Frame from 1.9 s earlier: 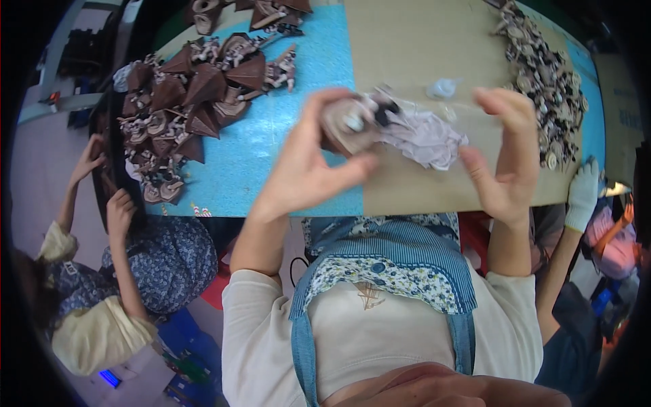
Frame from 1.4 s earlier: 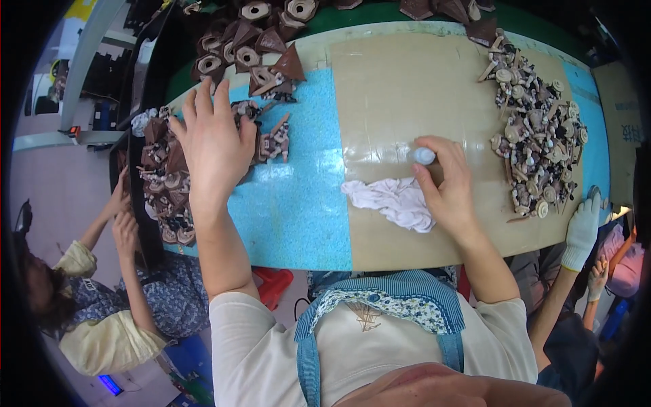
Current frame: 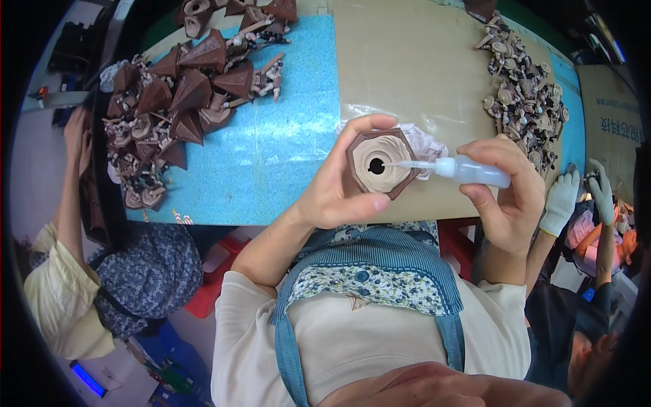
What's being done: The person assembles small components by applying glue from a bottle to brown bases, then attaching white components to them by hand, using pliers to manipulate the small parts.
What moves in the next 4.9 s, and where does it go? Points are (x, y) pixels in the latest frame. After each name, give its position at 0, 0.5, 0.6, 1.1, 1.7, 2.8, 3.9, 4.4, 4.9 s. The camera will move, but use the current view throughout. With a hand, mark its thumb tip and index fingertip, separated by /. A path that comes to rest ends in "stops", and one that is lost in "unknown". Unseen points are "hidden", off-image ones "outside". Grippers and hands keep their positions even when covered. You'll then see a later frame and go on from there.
small translucent glue bottle: (470, 171) (445, 201) (444, 201) (460, 139) (410, 89) stops
brown hexagonal cone base: (381, 163) (385, 181) (386, 181) (375, 177) (337, 146) (360, 142) (376, 186) (406, 172) (408, 188)
small painted figurine: hidden hidden hidden hidden hidden (485, 91) (438, 175) (432, 186) (421, 190)
left hand: (391, 206)/(385, 116) (396, 229)/(396, 149) (396, 231)/(397, 151) (394, 219)/(385, 153) (374, 174)/(341, 113) (404, 163)/(320, 140) (415, 218)/(392, 154) (433, 199)/(408, 143) (425, 201)/(414, 162)
right hand: (459, 185)/(476, 151) (445, 207)/(450, 183) (445, 208)/(449, 184) (452, 157)/(463, 120) (473, 105)/(467, 71) (494, 100)/(484, 81) (445, 170)/(427, 124) (430, 184)/(431, 159) (419, 196)/(411, 171)

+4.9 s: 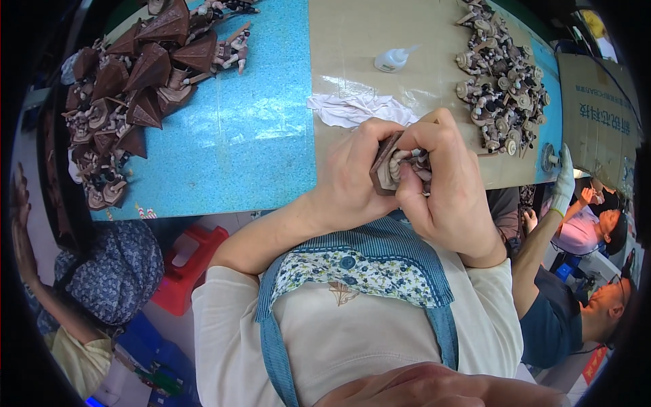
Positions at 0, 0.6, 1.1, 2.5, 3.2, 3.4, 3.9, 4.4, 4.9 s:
brown hexagonal cone base: (390, 165) (382, 161) (382, 164) (374, 154) (364, 165) (346, 202) (342, 169) (317, 126) (332, 149)
small painted figurine: (412, 163) (414, 154) (408, 150) (396, 138) (381, 146) (363, 186) (352, 145) (322, 99) (337, 127)
left hand: (411, 176)/(400, 133) (409, 203)/(401, 130) (395, 200)/(405, 126) (392, 189)/(394, 123) (384, 204)/(390, 137) (341, 243)/(382, 195) (319, 197)/(370, 145) (296, 163)/(343, 100) (319, 193)/(358, 122)
right hand: (409, 170)/(402, 141) (415, 172)/(409, 125) (416, 158)/(387, 127) (394, 122)/(398, 117) (380, 131)/(384, 130) (362, 173)/(369, 167) (545, 65)/(540, 20) unknown

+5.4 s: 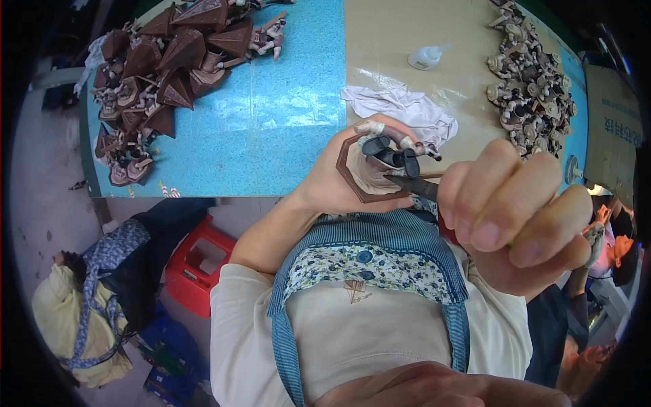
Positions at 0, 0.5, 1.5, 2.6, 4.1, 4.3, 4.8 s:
brown hexagonal cone base: (371, 170) (376, 169) (387, 189) (390, 192) (395, 193) (395, 194) (374, 178)
small painted figurine: (395, 151) (406, 154) (420, 184) (418, 194) (424, 195) (424, 194) (400, 170)
yellow-handled pliers: (425, 189) (418, 187) (413, 215) (403, 217) (411, 219) (411, 219) (430, 206)
left hand: (406, 212)/(411, 140) (408, 217)/(421, 144) (407, 241)/(430, 172) (415, 235)/(428, 170) (421, 235)/(430, 171) (422, 232)/(429, 169) (419, 215)/(421, 148)
right hand: (587, 253)/(523, 264) (574, 249)/(506, 255) (553, 306)/(486, 299) (498, 340)/(448, 316) (515, 328)/(465, 311) (522, 319)/(472, 307) (576, 294)/(537, 298)

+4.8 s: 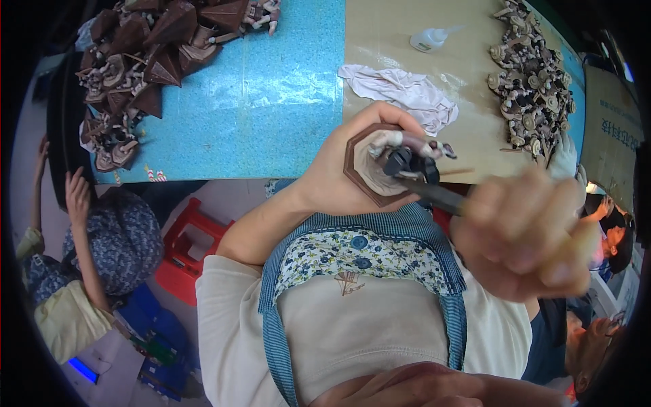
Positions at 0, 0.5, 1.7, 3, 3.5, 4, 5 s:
small translucent glue bottle: (429, 40) (429, 40) (429, 40) (447, 78) (453, 73) stops
brown hexagonal cone base: (378, 163) (340, 113) hidden hidden hidden hidden hidden
small painted figurine: (407, 156) (356, 91) hidden hidden hidden hidden hidden
yellow-handled pliers: (446, 198) (608, 154) hidden hidden hidden hidden hidden
bunch of brown cone bases: hidden hidden outside outside outside outside (410, 14)
left hand: (424, 205)/(430, 134) (376, 176)/(345, 47) outside (231, 11)/outside unknown

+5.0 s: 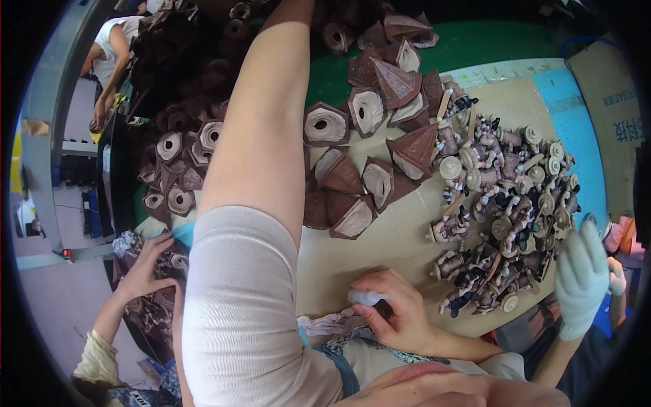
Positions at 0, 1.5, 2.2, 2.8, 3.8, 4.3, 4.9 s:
small translucent glue bottle: (366, 297) (360, 301) (398, 348) (378, 362) (381, 348) outside outside
brown hexagonal cone base: hidden hidden (304, 279) (296, 315) (308, 341) (322, 365) (324, 366)
bunch of brown cone bases: (366, 148) (321, 184) (324, 227) stops
left hand: outside (355, 89)/(344, 90) (299, 279)/(299, 253) (293, 317)/(294, 308) (290, 332)/(317, 317) (343, 391)/(325, 348) unknown
right hand: (357, 312)/(357, 291) (347, 308)/(346, 293) (392, 334)/(391, 305) (374, 350)/(380, 326) (386, 339)/(389, 314) (356, 396)/(358, 386) (359, 397)/(345, 399)

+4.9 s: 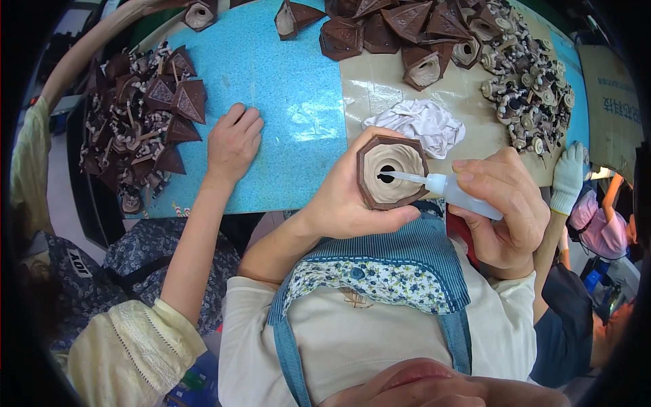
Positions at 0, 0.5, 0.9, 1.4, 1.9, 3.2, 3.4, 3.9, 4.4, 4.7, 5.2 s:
small translucent glue bottle: (464, 195) (462, 196) (461, 191) (461, 194) (475, 155) (455, 145) (449, 163) (425, 169) (420, 169) (408, 185) (418, 88)
brown hexagonal cone base: (390, 172) (392, 174) (389, 174) (391, 176) (365, 154) (293, 126) (302, 123) (308, 131) (302, 129) (298, 129) (282, 114)
right hand: (457, 204)/(464, 178) (456, 203)/(462, 180) (450, 200)/(460, 176) (451, 202)/(461, 180) (462, 164)/(477, 133) (433, 157)/(453, 117) (429, 170)/(457, 136) (428, 164)/(423, 147) (428, 165)/(421, 150) (418, 181)/(408, 170) (406, 99)/(409, 66)

